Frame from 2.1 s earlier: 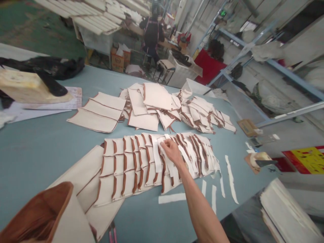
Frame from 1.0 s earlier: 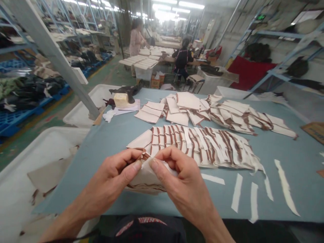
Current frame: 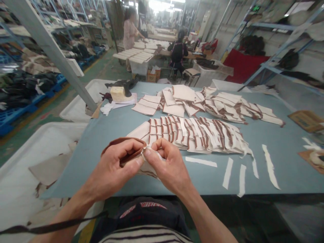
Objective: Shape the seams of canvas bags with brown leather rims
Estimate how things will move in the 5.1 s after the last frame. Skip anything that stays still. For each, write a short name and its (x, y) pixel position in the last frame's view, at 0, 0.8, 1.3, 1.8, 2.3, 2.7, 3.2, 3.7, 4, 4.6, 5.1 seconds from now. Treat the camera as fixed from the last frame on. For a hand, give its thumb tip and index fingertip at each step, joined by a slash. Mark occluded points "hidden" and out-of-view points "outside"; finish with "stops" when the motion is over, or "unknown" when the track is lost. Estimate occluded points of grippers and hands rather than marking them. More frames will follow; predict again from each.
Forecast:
canvas bag with brown leather rim: (136, 159) (149, 175) (147, 173) (138, 160) (140, 165) (142, 165) (135, 149) (143, 171) (138, 169) (134, 185) (134, 188)
white fabric strip: (154, 155) (153, 163) (155, 163) (153, 158) (150, 154) (150, 153) (148, 149) (144, 149) (146, 173) (137, 186) (137, 193)
left hand: (143, 156)/(147, 158) (143, 156)/(138, 169) (143, 149)/(138, 167) (141, 149)/(132, 166) (141, 147)/(134, 164) (143, 152)/(142, 159) (142, 153)/(145, 157) (137, 152)/(139, 158) (137, 151)/(134, 158) (129, 156)/(128, 164) (134, 159)/(127, 167)

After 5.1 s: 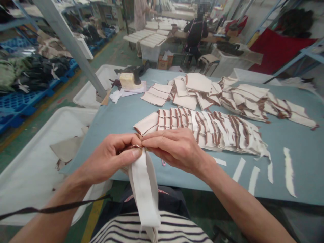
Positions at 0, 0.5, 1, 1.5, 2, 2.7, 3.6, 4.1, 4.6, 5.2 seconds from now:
canvas bag with brown leather rim: (142, 184) (147, 186) (149, 188) (143, 191) (146, 195) (148, 202) (135, 163) (125, 147) (113, 141) (118, 141)
white fabric strip: (145, 189) (150, 189) (150, 188) (153, 197) (157, 204) (156, 207) (134, 148) (132, 140) (123, 141) (88, 137)
left hand: (142, 152)/(135, 159) (150, 153)/(140, 159) (145, 150)/(143, 156) (142, 151)/(126, 173) (141, 171)/(131, 183) (147, 167)/(134, 179) (124, 128)/(122, 139) (115, 123)/(112, 133) (91, 118)/(91, 132) (136, 150)/(135, 157)
right hand: (147, 147)/(141, 147) (157, 144)/(151, 147) (154, 151)/(154, 153) (149, 166)/(153, 168) (151, 174)/(155, 177) (147, 175)/(159, 178) (135, 148)/(138, 147) (136, 148)/(149, 156) (146, 155)/(146, 169) (155, 170)/(158, 178)

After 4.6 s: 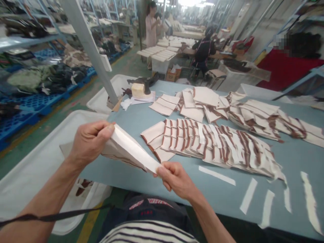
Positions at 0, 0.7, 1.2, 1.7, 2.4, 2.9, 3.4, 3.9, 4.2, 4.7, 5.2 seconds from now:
canvas bag with brown leather rim: (127, 150) (128, 149) (87, 139) hidden hidden hidden hidden hidden hidden hidden hidden
canvas bag with brown leather rim: (155, 140) (155, 140) (155, 140) (155, 140) (158, 131) (155, 130) (154, 150) (168, 155) (167, 164) (159, 150) (160, 161)
white fabric strip: (136, 150) (101, 142) (78, 118) hidden hidden hidden hidden hidden hidden hidden hidden
left hand: (110, 126)/(107, 139) (145, 159)/(143, 166) (77, 128)/(72, 125) (122, 137)/(122, 144) (151, 127)/(149, 128) (146, 143)/(142, 146) (151, 148)/(151, 154) (161, 150)/(163, 158) (162, 153)/(162, 162) (163, 148)/(163, 158) (162, 143)/(157, 156)
right hand: (157, 167)/(155, 180) (160, 182)/(162, 190) unknown

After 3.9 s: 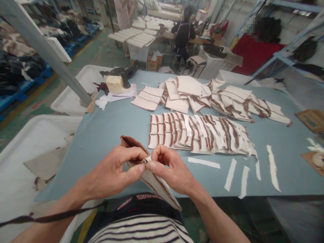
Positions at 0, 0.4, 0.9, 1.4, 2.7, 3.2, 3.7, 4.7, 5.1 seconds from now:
canvas bag with brown leather rim: (151, 174) (150, 188) (138, 171) (143, 182) hidden hidden (159, 135) (149, 182) (139, 196)
white fabric strip: (188, 126) (188, 126) (188, 126) (188, 126) (188, 126) (187, 130) (185, 121) (159, 160) (151, 177)
left hand: (144, 165)/(147, 173) (145, 170)/(146, 180) (146, 162)/(148, 173) (145, 153)/(141, 169) unknown
right hand: (145, 163)/(155, 165) (144, 167)/(155, 172) (151, 163)/(152, 165) (149, 167)/(152, 173) (176, 134)/(177, 141) (183, 117)/(186, 116) (180, 108)/(181, 114) (156, 157)/(158, 150) (152, 172)/(154, 181)

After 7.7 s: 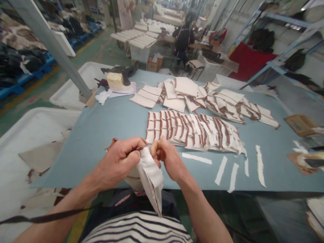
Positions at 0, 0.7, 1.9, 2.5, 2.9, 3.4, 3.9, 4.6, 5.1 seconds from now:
canvas bag with brown leather rim: (142, 174) (150, 187) (140, 183) (137, 189) (144, 189) (140, 183) (137, 177) (127, 151) (131, 155)
white fabric strip: (152, 169) (156, 194) (140, 196) (140, 197) (143, 204) (146, 227) (150, 219) (136, 138) (137, 141)
left hand: (141, 152)/(141, 161) (133, 163)/(137, 164) (128, 168)/(139, 165) (137, 172)/(122, 177) (146, 171)/(128, 184) (143, 190)/(124, 205) (149, 188)/(126, 201) (129, 121)/(113, 136) (124, 121)/(107, 136)
right hand: (159, 138)/(155, 158) (147, 163)/(154, 164) (151, 167)/(143, 172) (149, 169)/(140, 176) (148, 172)/(148, 179) (154, 190)/(158, 190) (165, 185)/(151, 168) (136, 158)/(144, 140) (144, 147)/(151, 161)

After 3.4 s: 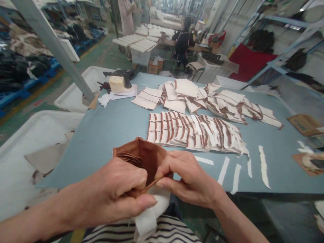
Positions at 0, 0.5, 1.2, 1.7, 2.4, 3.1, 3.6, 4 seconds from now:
canvas bag with brown leather rim: (142, 179) (138, 173) (129, 149) (132, 154) (133, 152) (139, 163) (156, 180) (143, 172)
white fabric strip: (147, 219) (151, 212) (137, 137) (138, 140) (137, 132) (147, 140) (171, 138) hidden
left hand: (145, 186)/(126, 199) (150, 183)/(129, 194) (130, 121)/(115, 135) (126, 121)/(110, 136) (137, 117)/(119, 130) (111, 125)/(119, 146) (142, 165)/(136, 172) (151, 159)/(151, 166)
right hand: (155, 185)/(159, 186) (164, 179)/(152, 165) (137, 157)/(145, 140) (146, 146)/(152, 160) (150, 162)/(159, 149) (155, 154)/(161, 169) (177, 147)/(179, 160) (178, 149)/(179, 144)

